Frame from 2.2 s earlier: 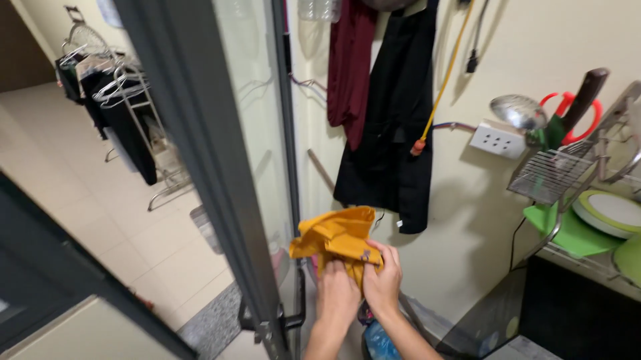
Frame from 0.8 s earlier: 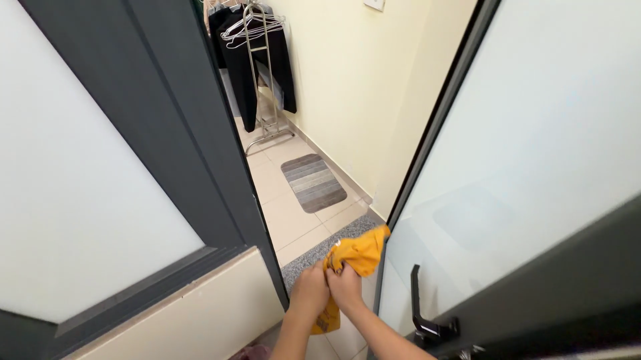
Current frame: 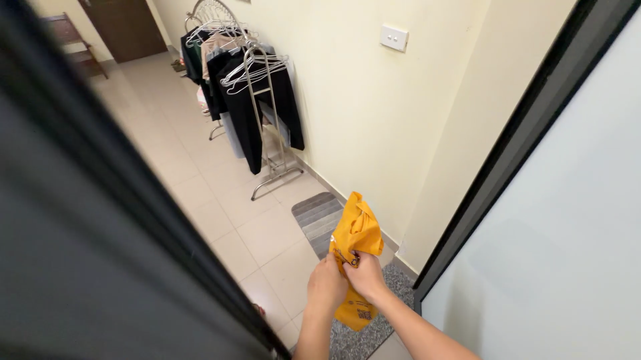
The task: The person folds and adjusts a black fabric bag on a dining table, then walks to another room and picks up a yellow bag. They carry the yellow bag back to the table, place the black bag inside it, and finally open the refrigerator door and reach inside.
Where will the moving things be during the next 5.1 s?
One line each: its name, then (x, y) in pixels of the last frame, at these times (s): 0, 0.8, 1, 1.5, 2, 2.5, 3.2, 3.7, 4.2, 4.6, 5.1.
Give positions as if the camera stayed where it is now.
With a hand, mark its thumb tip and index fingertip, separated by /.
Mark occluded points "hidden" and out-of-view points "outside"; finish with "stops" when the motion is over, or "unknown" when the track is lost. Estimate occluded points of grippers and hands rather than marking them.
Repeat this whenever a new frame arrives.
yellow printed bag: (356, 250) (308, 211) (290, 201) (229, 177) (181, 140) (144, 112) (83, 90) (74, 73) (57, 58) (29, 49) (8, 41)
left hand: (340, 268)/(332, 255) (295, 224)/(286, 213) (270, 211)/(263, 202) (210, 178)/(209, 176) (160, 137)/(162, 140) (126, 109)/(127, 112) (61, 81)/(71, 90) (57, 63)/(67, 75) (43, 49)/(51, 61) (16, 40)/(24, 54) outside/(2, 42)
right hand: (346, 259)/(346, 234) (305, 225)/(301, 214) (290, 214)/(284, 207) (229, 189)/(222, 183) (186, 150)/(179, 147) (146, 122)/(142, 119) (84, 101)/(80, 98) (75, 82)/(72, 81) (58, 69)/(53, 65) (27, 60)/(23, 58) (10, 52)/(8, 51)

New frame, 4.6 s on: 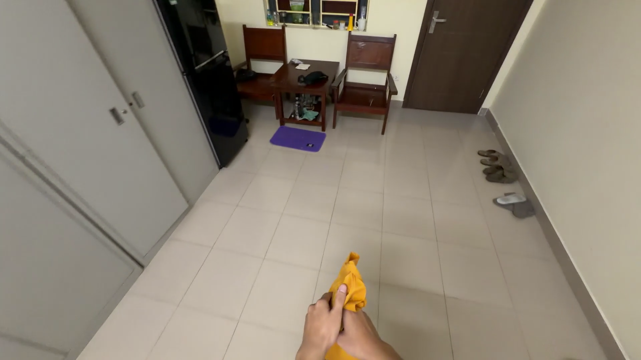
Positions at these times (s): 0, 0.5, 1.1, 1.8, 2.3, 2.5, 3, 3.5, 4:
yellow printed bag: (351, 295) (324, 214) (316, 136) (297, 97) (293, 81) (292, 77) stops
left hand: (342, 286)/(335, 297) (319, 198)/(315, 211) (312, 123)/(307, 138) (290, 81)/(291, 93) (286, 67)/(287, 79) (285, 64)/(287, 75) (283, 61)/(286, 71) (285, 62)/(286, 66) (286, 68)/(286, 72)
right hand: (333, 326)/(329, 305) (315, 235)/(313, 226) (308, 152)/(307, 146) (297, 109)/(295, 108) (293, 90)/(291, 89) (291, 85)/(290, 83) (291, 82)/(290, 82) (290, 82)/(289, 81) (294, 74)/(292, 74)

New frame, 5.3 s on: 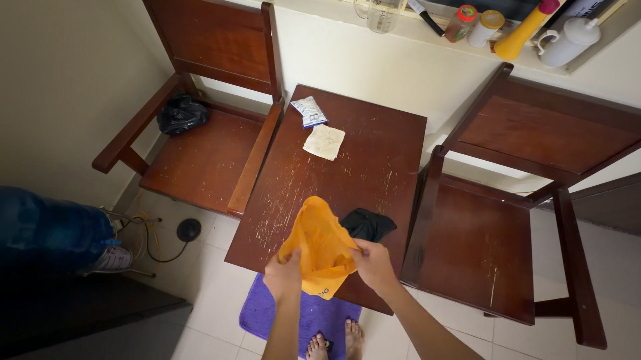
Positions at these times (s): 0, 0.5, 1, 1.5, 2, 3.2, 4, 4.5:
yellow printed bag: (319, 247) (325, 256) (328, 242) (326, 246) (317, 247) (326, 258) (317, 267) (307, 260)
left hand: (298, 249)/(287, 254) (306, 246)/(301, 246) (308, 248)/(302, 250) (301, 248)/(298, 251) (291, 255)/(291, 241) (298, 245)/(294, 240) (282, 249)/(280, 238) (286, 246)/(283, 236)
right hand: (353, 249)/(348, 241) (346, 262)/(340, 252) (338, 231)/(354, 216) (361, 235)/(364, 232) (362, 243)/(381, 224) (334, 231)/(336, 234) (374, 251)/(376, 266) (349, 240)/(346, 246)

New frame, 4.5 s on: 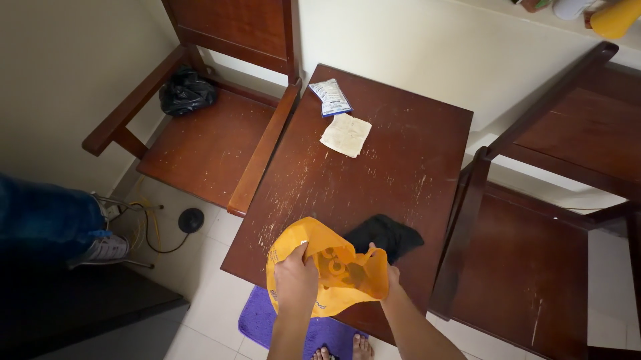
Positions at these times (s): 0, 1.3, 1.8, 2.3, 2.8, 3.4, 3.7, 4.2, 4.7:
yellow printed bag: (327, 268) (335, 277) (337, 285) (316, 229) (326, 225) (332, 234) (337, 240) (332, 241) (338, 250)
black fabric bag: (386, 236) (399, 225) (387, 245) (372, 285) (373, 328) (376, 315) (382, 311) (382, 303) (375, 305)
left hand: (307, 254)/(304, 242) (317, 254)/(320, 237) (327, 244)/(327, 237) (327, 237)/(324, 228) (334, 239)/(323, 243) (342, 239)/(330, 234) (341, 247)/(334, 239) (349, 248)/(343, 243) (367, 268)/(364, 256)
right hand: (374, 249)/(369, 253) (410, 246)/(407, 237) (404, 269)/(399, 260) (390, 302)/(392, 289) (387, 332)/(391, 318) (386, 316)/(387, 298) (390, 306)/(390, 292) (386, 277)/(376, 269) (380, 267)/(373, 261)

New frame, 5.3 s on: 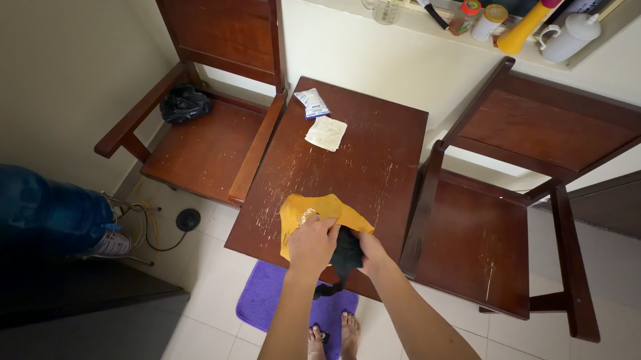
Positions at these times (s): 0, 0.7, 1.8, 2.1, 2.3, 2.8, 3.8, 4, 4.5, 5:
yellow printed bag: (320, 222) (331, 220) (337, 285) (325, 257) (323, 256) (336, 256) (352, 283) (351, 276) (342, 244) (346, 241)
black fabric bag: (346, 254) (309, 279) (353, 277) (360, 265) (364, 259) (359, 260) (350, 265) (342, 258) hidden hidden
left hand: (338, 224)/(335, 220) (367, 256)/(364, 253) (342, 246)/(340, 250) (347, 251)/(343, 259) (354, 253)/(347, 263) (348, 245)/(341, 254) (343, 252)/(343, 254) (335, 256)/(318, 237) (345, 279)/(323, 270) (326, 284)/(322, 274)
right hand: (353, 227)/(343, 227) (347, 222)/(334, 218) (339, 264)/(335, 262) (337, 277)/(334, 261) (328, 267)/(326, 263) (333, 262)/(339, 249) (352, 262)/(350, 257) (345, 273)/(348, 249) (340, 262)/(342, 245) (358, 245)/(353, 241)

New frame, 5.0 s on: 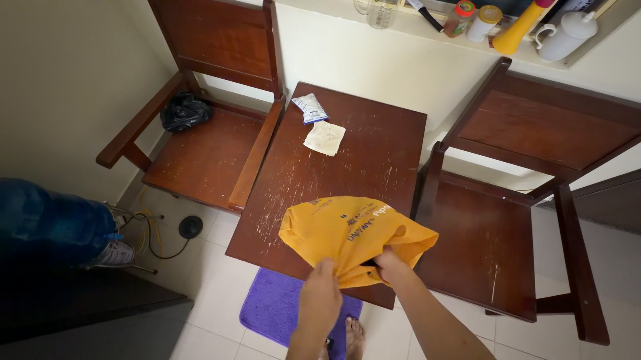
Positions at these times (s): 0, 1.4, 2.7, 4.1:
yellow printed bag: (353, 238) (344, 249) (348, 242) (348, 245)
left hand: (333, 279)/(330, 268) (358, 295)/(369, 284) (348, 290)/(326, 281) (321, 310)/(315, 283)
right hand: (364, 242)/(359, 239) (379, 245)/(375, 244) (367, 243)/(361, 242) (393, 243)/(384, 240)

